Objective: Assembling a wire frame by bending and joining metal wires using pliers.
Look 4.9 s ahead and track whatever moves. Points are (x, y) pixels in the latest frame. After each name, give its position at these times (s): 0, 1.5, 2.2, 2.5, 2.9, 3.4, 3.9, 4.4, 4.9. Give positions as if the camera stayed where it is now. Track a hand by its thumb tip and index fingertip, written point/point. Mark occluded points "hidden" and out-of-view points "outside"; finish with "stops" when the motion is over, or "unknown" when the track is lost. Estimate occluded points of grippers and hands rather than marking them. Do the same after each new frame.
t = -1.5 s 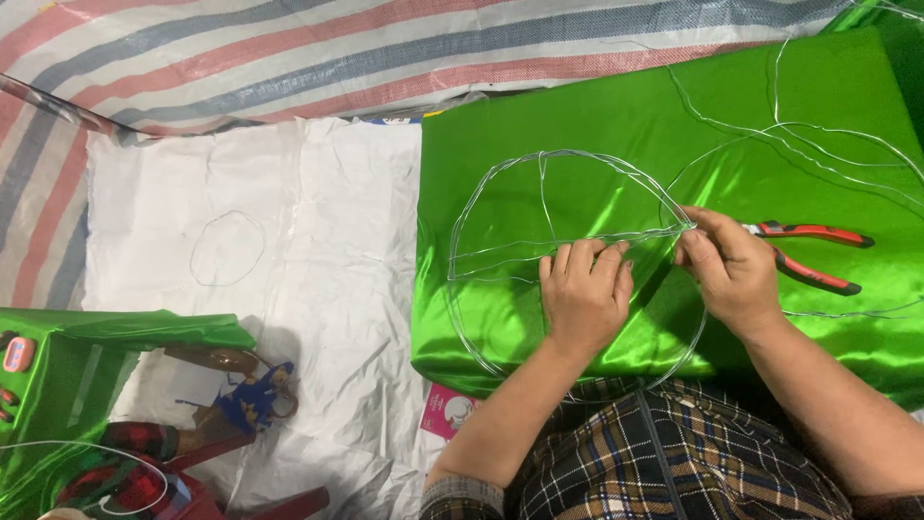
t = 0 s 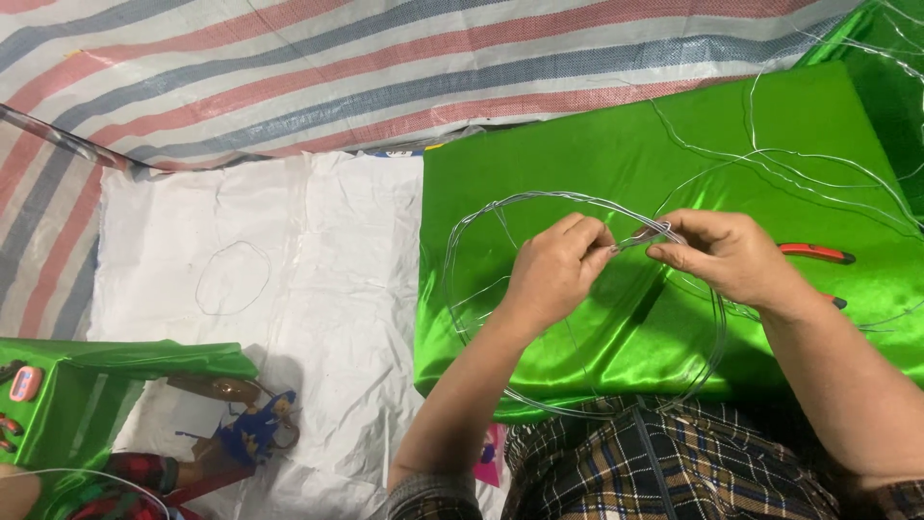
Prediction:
round wire frame with cross wires: (585, 303) (601, 309) (600, 303) (608, 302) (607, 299) (626, 246) (631, 266) (645, 278) (642, 286)
left hand: (611, 250)/(603, 249) (627, 246)/(617, 245) (615, 241)/(609, 244) (614, 232)/(608, 233) (606, 221)/(604, 220) (505, 276)/(472, 219) (504, 277)/(477, 252) (507, 281)/(492, 233) (504, 275)/(505, 256)
right hand: (654, 257)/(645, 240) (642, 262)/(643, 266) (672, 226)/(660, 232) (676, 217)/(674, 230) (680, 221)/(660, 225) (754, 184)/(743, 189) (748, 204)/(747, 200) (772, 216)/(750, 206) (767, 225)/(756, 215)

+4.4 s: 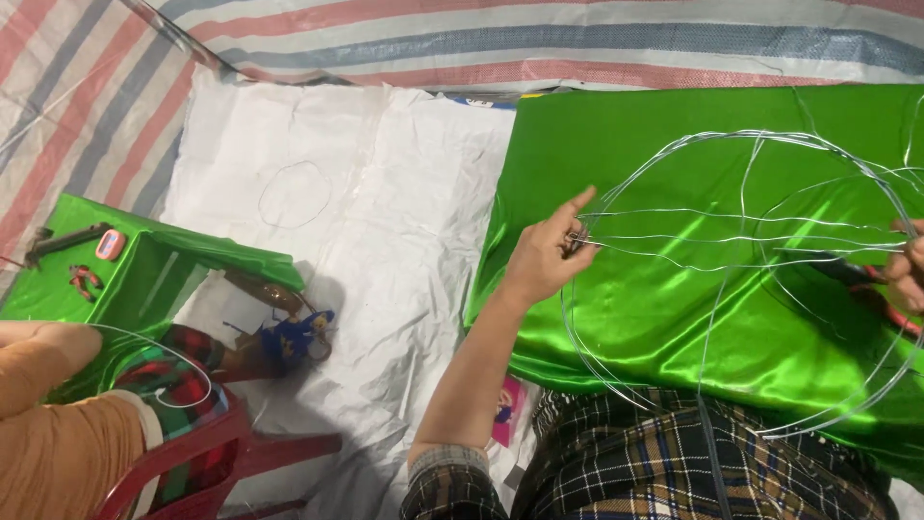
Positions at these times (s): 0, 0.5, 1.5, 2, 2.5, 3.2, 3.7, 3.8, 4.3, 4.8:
round wire frame with cross wires: (742, 277) (742, 283) (738, 298) (734, 298) (736, 294) (746, 286) (746, 279) (745, 281) (734, 289) (724, 297)
left hand: (593, 246)/(591, 192) (593, 238)/(598, 219) (701, 243)/(723, 225) (704, 243)/(737, 231) (682, 277)/(692, 213) (628, 240)/(618, 189) (583, 205)/(612, 206) (589, 205)/(615, 211) (595, 238)/(597, 238) (584, 253)/(580, 256)
right hand: (914, 242)/(889, 226) (914, 249)/(903, 235) (884, 262)/(878, 258) (882, 259)/(876, 256) (894, 254)/(894, 246) (910, 252)/(903, 246) (923, 257)/(904, 246) (918, 261)/(906, 250) (895, 288)/(889, 281) (875, 313)/(873, 304)

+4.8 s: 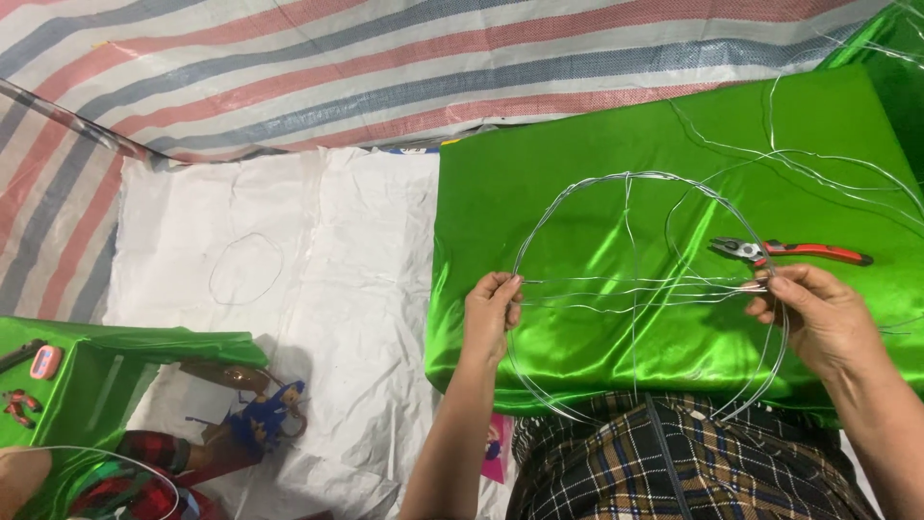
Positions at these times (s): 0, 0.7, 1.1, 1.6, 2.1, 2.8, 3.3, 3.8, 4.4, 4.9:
round wire frame with cross wires: (647, 296) (649, 219) (658, 211) (661, 208) (663, 209) (674, 206) (653, 221) (651, 233) (646, 218) (647, 217)
left hand: (519, 280)/(516, 284) (525, 223)/(519, 214) (508, 210)/(523, 213) (517, 207)/(517, 217) (513, 203)/(518, 213) (523, 195)/(542, 187) (520, 211)/(530, 212) (525, 225)/(530, 222) (512, 225)/(521, 226) (508, 223)/(517, 222)
right hand: (772, 285)/(768, 277) (770, 172)/(767, 163) (774, 171)/(764, 161) (790, 159)/(767, 174) (793, 170)/(762, 162) (803, 168)/(781, 181) (766, 185)/(747, 183) (746, 201)/(736, 193) (768, 194)/(734, 187) (788, 172)/(784, 167)

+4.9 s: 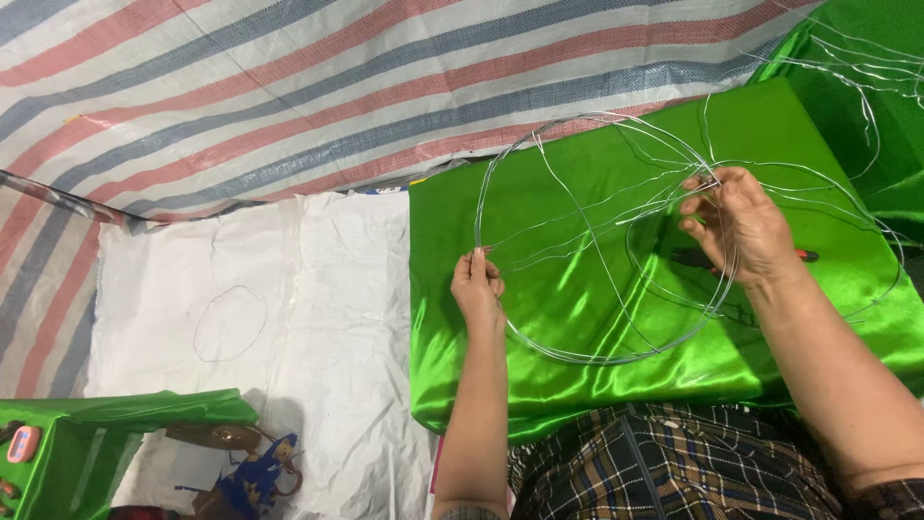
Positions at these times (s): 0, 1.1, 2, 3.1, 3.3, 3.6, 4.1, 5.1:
round wire frame with cross wires: (605, 237) (619, 221) (615, 236) (605, 247) (602, 253) (603, 253) (621, 280) (658, 312)
left hand: (478, 255)/(486, 253) (500, 254)/(507, 252) (490, 231)/(505, 235) (487, 244)/(497, 228) (482, 237)/(499, 224) (484, 236)/(496, 233) (523, 234)/(524, 244) (604, 223)/(586, 225)
right hand: (722, 184)/(718, 180) (719, 181)/(708, 197) (713, 199)/(704, 205) (706, 202)/(698, 202) (703, 208)/(694, 210) (704, 208)/(687, 210) (569, 248)/(560, 224) (650, 213)/(659, 219)

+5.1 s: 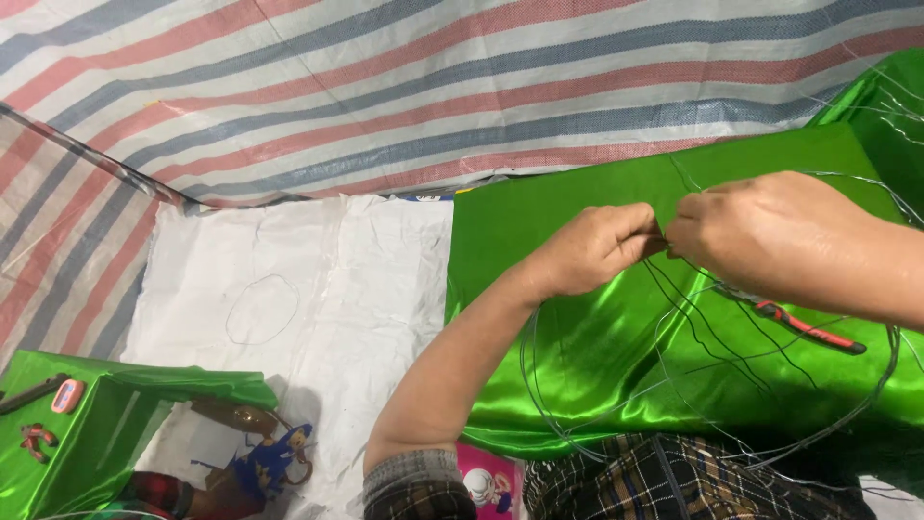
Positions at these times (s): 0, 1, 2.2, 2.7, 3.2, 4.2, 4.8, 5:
round wire frame with cross wires: (707, 339) (688, 330) (661, 302) (663, 317) (661, 321) (652, 286) (669, 291) (667, 279)
left hand: (660, 246)/(641, 247) (655, 225)/(636, 230) (616, 198)/(609, 212) (605, 214)/(617, 211) (616, 216)/(622, 212) (564, 213)/(557, 217) (535, 258)/(529, 262) (535, 257)/(536, 259)
right hand: (707, 242)/(716, 248) (670, 252)/(677, 193) (735, 149)/(757, 80) (653, 258)/(658, 216) (632, 255)/(634, 241) (787, 297)/(756, 293) (794, 237)/(773, 254) (807, 219)/(768, 224)

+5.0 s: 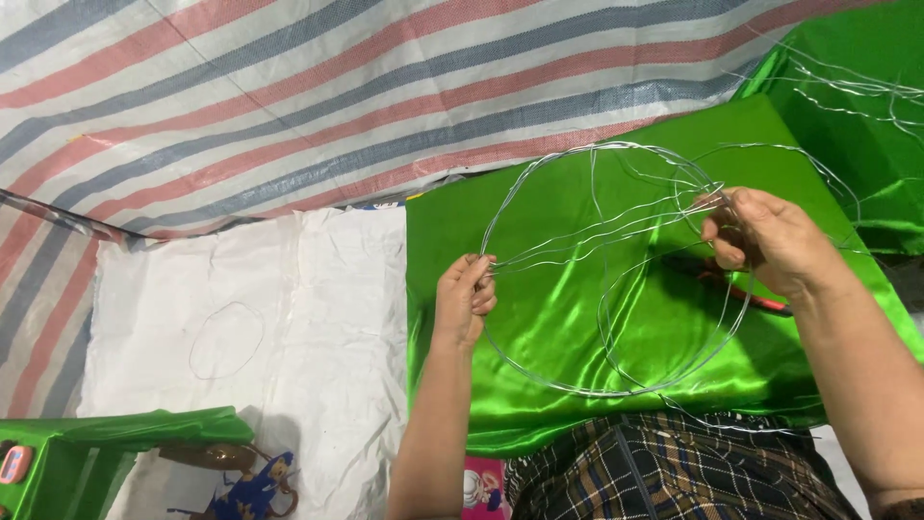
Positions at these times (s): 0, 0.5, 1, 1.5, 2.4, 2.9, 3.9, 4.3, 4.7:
round wire frame with cross wires: (615, 267) (613, 268) (620, 263) (620, 268) (618, 266) (620, 264) (629, 256) stops
left hand: (487, 261)/(489, 262) (488, 260)/(483, 268) (490, 255)/(496, 259) (489, 254)/(485, 263) (491, 252)/(487, 263) (494, 255)/(492, 263) (498, 243)/(498, 252) (507, 240)/(512, 236) (507, 278)/(506, 245)
right hand: (735, 196)/(702, 204) (714, 188)/(706, 189) (722, 190)/(708, 185) (713, 198)/(726, 202) (708, 186)/(701, 188) (707, 201)/(703, 186) (699, 205)/(713, 171) (720, 190)/(725, 168) (735, 180)/(725, 170)

